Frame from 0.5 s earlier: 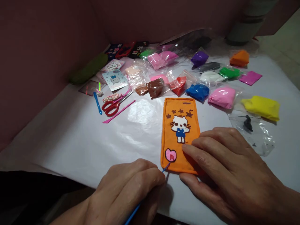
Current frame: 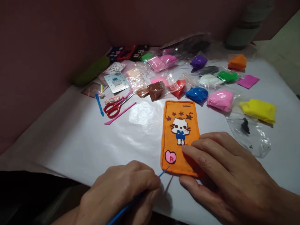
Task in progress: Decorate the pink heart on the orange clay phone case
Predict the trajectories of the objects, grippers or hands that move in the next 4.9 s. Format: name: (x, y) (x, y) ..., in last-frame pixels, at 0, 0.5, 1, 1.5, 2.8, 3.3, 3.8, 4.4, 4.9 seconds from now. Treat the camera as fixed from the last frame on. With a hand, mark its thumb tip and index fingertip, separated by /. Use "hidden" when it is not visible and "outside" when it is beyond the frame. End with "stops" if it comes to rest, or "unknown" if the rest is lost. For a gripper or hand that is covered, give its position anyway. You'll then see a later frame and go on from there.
orange clay phone case: (181, 137) (177, 139) (175, 140) (159, 139) (159, 143) (156, 140) stops
blue blade-shaped sculpting tool: (131, 188) (116, 175) (112, 163) (91, 159) (105, 128) (117, 134) (117, 133) stops
right hand: (188, 172)/(184, 154) (228, 156)/(208, 144) (181, 152)/(155, 145) (166, 154)/(133, 126) (162, 156)/(150, 116) (158, 154)/(149, 115) (158, 158)/(150, 118) (157, 159)/(150, 119) (156, 157)/(149, 117)

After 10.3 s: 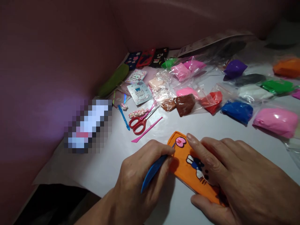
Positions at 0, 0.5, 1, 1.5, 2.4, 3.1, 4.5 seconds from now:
blue blade-shaped sculpting tool: (157, 166) (159, 170) (158, 172) (159, 171) (158, 171) (160, 175) (159, 174)
left hand: (170, 163)/(180, 159) (173, 164)/(179, 163) (172, 169)/(185, 165) (166, 168)/(183, 160) (166, 167)/(181, 159) (169, 168)/(185, 161) (168, 168)/(184, 161)
right hand: (196, 186)/(190, 143) (198, 184)/(190, 142) (197, 186)/(188, 140) (198, 185)/(188, 139) (200, 185)/(189, 141) (199, 183)/(188, 139) (200, 180)/(187, 138)

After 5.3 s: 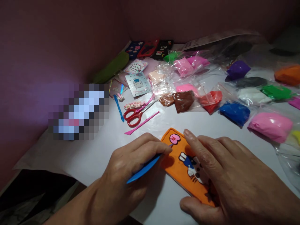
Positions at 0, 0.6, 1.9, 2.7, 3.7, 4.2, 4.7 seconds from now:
orange clay phone case: (189, 165) (190, 164) (190, 165) (197, 167) (203, 168) stops
blue blade-shaped sculpting tool: (150, 165) (145, 166) (144, 165) (129, 160) (150, 144) stops
left hand: (159, 162)/(176, 155) (159, 160)/(173, 156) (161, 159)/(174, 155) (152, 159)/(165, 160) (167, 154)/(172, 163) (169, 157)/(170, 165) (165, 157)/(168, 165)
right hand: (189, 184)/(184, 137) (182, 182)/(177, 145) (193, 181)/(193, 136) (205, 175)/(188, 138) (214, 177)/(175, 150) (216, 179)/(175, 150) (216, 180)/(176, 149)

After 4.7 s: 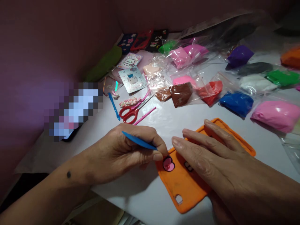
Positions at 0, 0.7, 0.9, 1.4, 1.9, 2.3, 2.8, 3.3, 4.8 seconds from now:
orange clay phone case: (202, 164) (202, 164) (203, 164) (203, 163) (202, 163) (203, 163) (199, 166) (193, 170) (192, 172)
blue blade-shaped sculpting tool: (145, 144) (143, 141) (141, 141) (139, 141) (140, 141) (140, 141) (131, 130) (118, 156) (136, 167)
left hand: (161, 155)/(165, 163) (163, 152)/(164, 161) (161, 151)/(162, 159) (160, 151)/(163, 157) (161, 151)/(162, 157) (162, 151)/(163, 157) (152, 139)/(154, 143) (141, 163)/(143, 171) (150, 164)/(160, 162)
right hand: (216, 176)/(173, 145) (216, 177)/(173, 145) (218, 177)/(174, 147) (210, 174)/(174, 146) (208, 174)/(175, 144) (209, 172)/(174, 143) (206, 176)/(175, 146) (199, 179)/(176, 146) (198, 183)/(177, 145)

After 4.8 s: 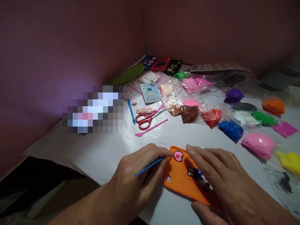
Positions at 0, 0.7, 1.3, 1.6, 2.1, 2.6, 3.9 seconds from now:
orange clay phone case: (198, 177) (197, 176) (197, 176) (197, 176) (196, 176) (211, 178) (211, 178)
blue blade-shaped sculpting tool: (154, 164) (154, 164) (153, 164) (154, 164) (154, 163) (141, 140) (152, 127)
left hand: (166, 164)/(175, 163) (169, 166)/(177, 163) (168, 165)/(176, 163) (168, 165)/(176, 163) (168, 165)/(178, 162) (155, 143)/(158, 152) (171, 130)/(162, 149)
right hand: (199, 190)/(188, 153) (196, 188)/(186, 155) (197, 189)/(186, 156) (197, 189)/(186, 155) (197, 190)/(186, 155) (227, 164)/(222, 131) (222, 145)/(209, 132)

